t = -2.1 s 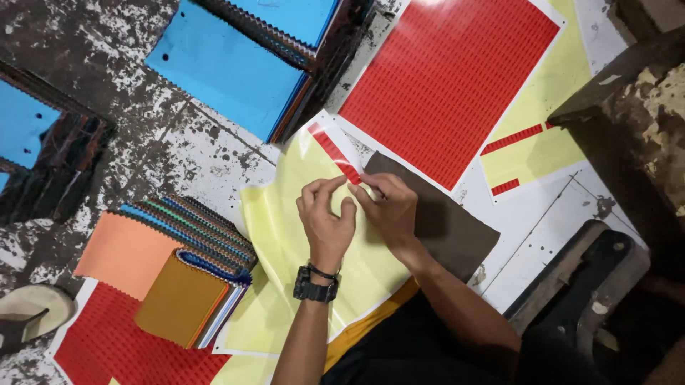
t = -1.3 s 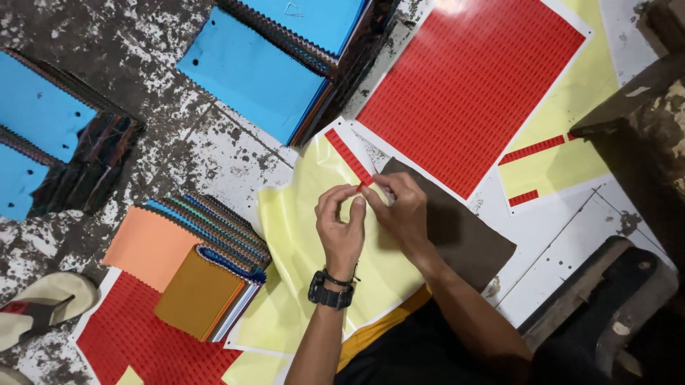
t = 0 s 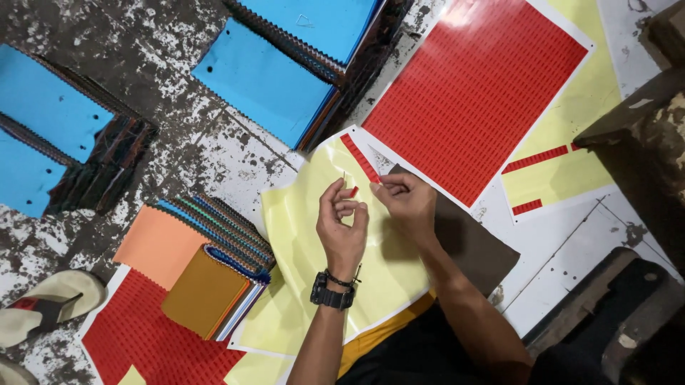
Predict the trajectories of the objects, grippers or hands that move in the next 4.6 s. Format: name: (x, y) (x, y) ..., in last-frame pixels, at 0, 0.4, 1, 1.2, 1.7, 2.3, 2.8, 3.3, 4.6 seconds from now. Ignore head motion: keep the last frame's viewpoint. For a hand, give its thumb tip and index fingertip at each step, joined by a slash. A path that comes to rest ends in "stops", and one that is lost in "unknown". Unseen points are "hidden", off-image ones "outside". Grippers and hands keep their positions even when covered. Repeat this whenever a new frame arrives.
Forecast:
yellow sticker backing sheet: (337, 251) (337, 251) (337, 251) (337, 251) (337, 251) (337, 251) (337, 251) (337, 251) (352, 247)
small red sticker: (353, 191) (354, 177) (343, 170) (336, 172) hidden hidden hidden hidden hidden
small red sticker: (377, 182) (345, 165) (334, 163) (329, 162) (341, 166) (346, 167) (335, 169) hidden hidden
left hand: (362, 206)/(339, 180) (372, 198)/(341, 169) (367, 196)/(330, 166) (359, 192)/(325, 167) (364, 194)/(336, 172) (360, 194)/(345, 171) (370, 203)/(353, 178) (370, 193)/(341, 174) (340, 196)/(313, 181)
right hand: (372, 187)/(382, 179) (381, 201)/(381, 189) (380, 205)/(374, 193) (380, 180)/(383, 171) (377, 177)/(388, 163) (381, 179)/(390, 165) (378, 184)/(382, 175) (382, 183)/(384, 174) (380, 175)/(383, 170)

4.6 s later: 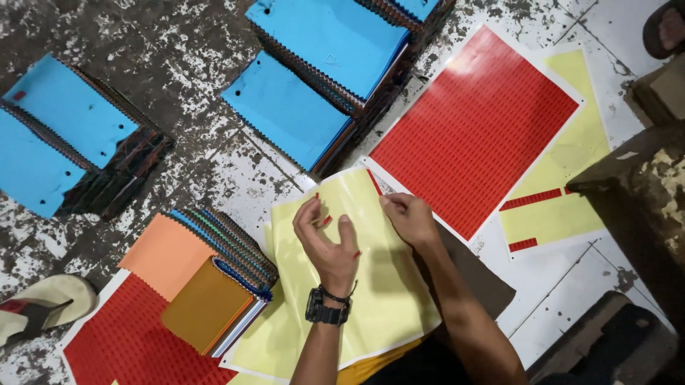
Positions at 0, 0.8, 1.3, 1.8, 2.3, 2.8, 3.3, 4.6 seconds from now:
small red sticker: (356, 255) (336, 249) (324, 245) (340, 266) (340, 267) (297, 272) outside hidden
small red sticker: hidden hidden hidden (340, 253) (341, 254) (292, 262) outside hidden
small red sticker: hidden hidden hidden hidden (384, 193) (296, 269) outside hidden
left hand: (344, 217)/(320, 202) (358, 221)/(344, 195) (308, 207)/(301, 197) (322, 216)/(307, 202) (324, 216)/(309, 204) (267, 226)/(259, 213) (43, 369)/(95, 325) (134, 294)/(135, 277)
right hand: (381, 201)/(384, 197) (380, 201)/(387, 199) (342, 254)/(346, 250) (384, 197)/(387, 194) (383, 196)/(389, 197) (298, 279)/(304, 273) (149, 303)/(139, 294) (143, 259)/(144, 255)

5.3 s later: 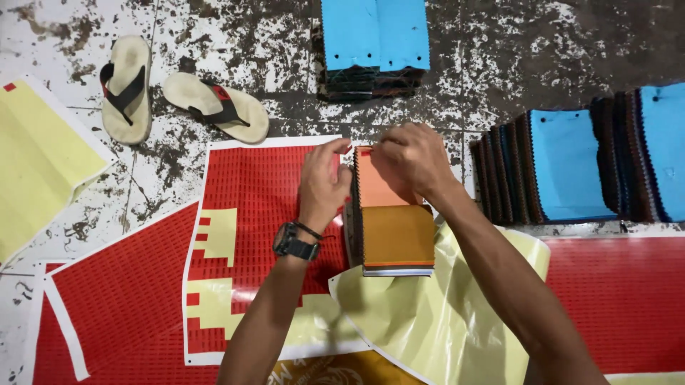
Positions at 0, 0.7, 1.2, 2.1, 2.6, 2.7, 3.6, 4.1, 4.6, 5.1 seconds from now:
small red sticker: hidden (328, 209) hidden hidden (326, 205) (328, 205) (319, 202) (315, 200) (332, 203) (330, 203)
small red sticker: hidden (338, 193) (351, 200) (341, 192) (335, 188) (338, 189) (327, 183) (321, 180) (340, 185) (338, 185)
small red sticker: hidden (330, 203) hidden hidden (326, 198) (328, 200) (320, 196) (315, 194) (332, 196) (330, 196)
left hand: (342, 171)/(349, 143) (339, 166)/(346, 147) (346, 172)/(353, 139) (334, 168)/(349, 144) (338, 161)/(343, 131) (343, 161)/(348, 132) (343, 168)/(364, 155) (324, 158)/(327, 137) (351, 158)/(355, 140) (342, 169)/(359, 161)
right hand: (383, 147)/(384, 151) (383, 180)/(386, 172) (376, 160)/(372, 158) (382, 154)/(385, 154) (379, 185)/(388, 179) (376, 169)/(372, 164) (378, 163)/(381, 158) (373, 158)/(384, 162) (378, 173)/(375, 173) (377, 165)/(374, 165)

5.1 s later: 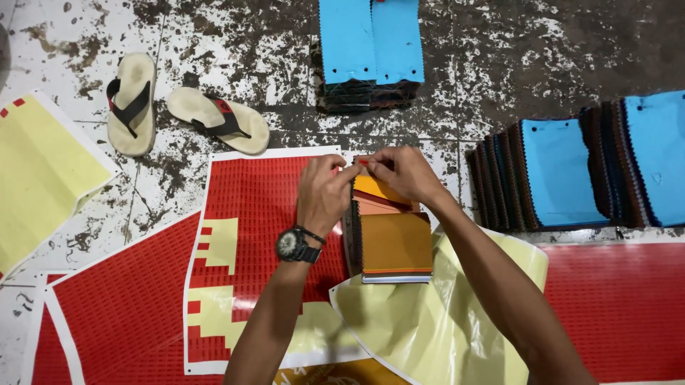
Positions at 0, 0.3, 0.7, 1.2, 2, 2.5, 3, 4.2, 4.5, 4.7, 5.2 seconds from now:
small red sticker: (328, 211) (327, 210) (325, 210) (356, 199) hidden hidden hidden hidden hidden hidden hidden
small red sticker: (336, 193) (335, 193) (334, 194) (365, 182) (366, 168) (362, 160) (365, 160) hidden hidden hidden hidden
small red sticker: (329, 204) (328, 204) (327, 204) (357, 192) hidden hidden hidden (375, 164) (365, 161) (362, 160) hidden
left hand: (340, 178)/(357, 170) (345, 172)/(361, 167) (334, 173)/(345, 157) (367, 144)/(369, 143) (333, 146)/(334, 139) (348, 176)/(359, 171) (338, 172)/(350, 161) (341, 150)/(346, 142) (340, 170)/(350, 164) (344, 173)/(355, 166) (349, 173)/(362, 165)
right hand: (374, 174)/(371, 174) (380, 167)/(384, 152) (380, 165)/(385, 168) (374, 191)/(369, 185) (376, 177)/(373, 177) (373, 174)/(373, 171) (379, 161)/(386, 160) (385, 167)/(381, 170) (372, 164)/(369, 165) (373, 167)/(372, 166) (376, 170)/(379, 160)

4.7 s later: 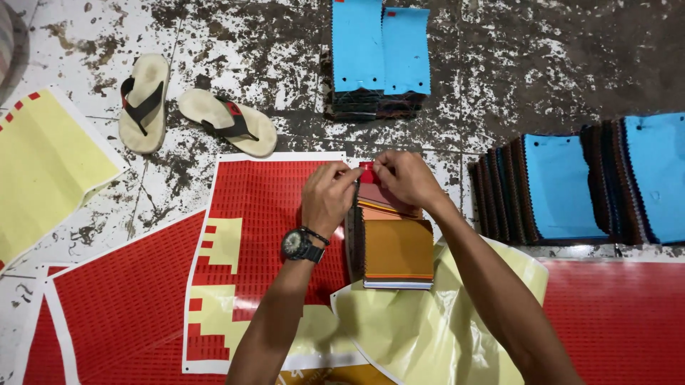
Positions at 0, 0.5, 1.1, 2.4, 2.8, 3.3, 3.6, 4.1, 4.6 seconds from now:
small red sticker: hidden hidden (340, 202) (370, 168) hidden hidden hidden hidden hidden
left hand: (348, 178)/(360, 173) (353, 179)/(366, 172) (348, 148)/(358, 144) (353, 178)/(366, 171) (352, 175)/(364, 172) (344, 178)/(358, 164) (349, 181)/(368, 170) (347, 188)/(361, 172) (365, 189)/(370, 175)
right hand: (377, 174)/(376, 174) (380, 177)/(383, 167) (378, 199)/(374, 192) (379, 174)/(377, 176) (383, 169)/(383, 163) (385, 168)/(389, 173) (390, 182)/(394, 175) (389, 180)/(387, 167) (412, 227)/(409, 226)

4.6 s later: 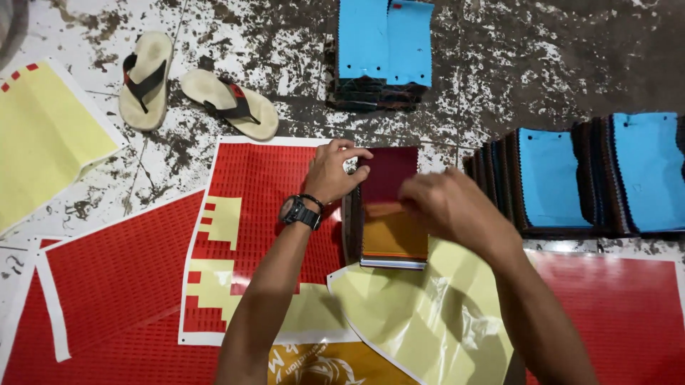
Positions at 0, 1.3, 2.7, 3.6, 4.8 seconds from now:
yellow sticker backing sheet: (433, 305) (433, 305) (448, 321) (462, 320) (460, 320)
left hand: (366, 172)/(370, 160) (368, 170)/(374, 157) (504, 314)/(508, 285) (518, 287)/(513, 273) (509, 283)/(503, 255)
right hand: (411, 208)/(408, 207) (407, 247)/(408, 236) (517, 289)/(524, 292) (524, 286)/(522, 285) (518, 275)/(525, 278)

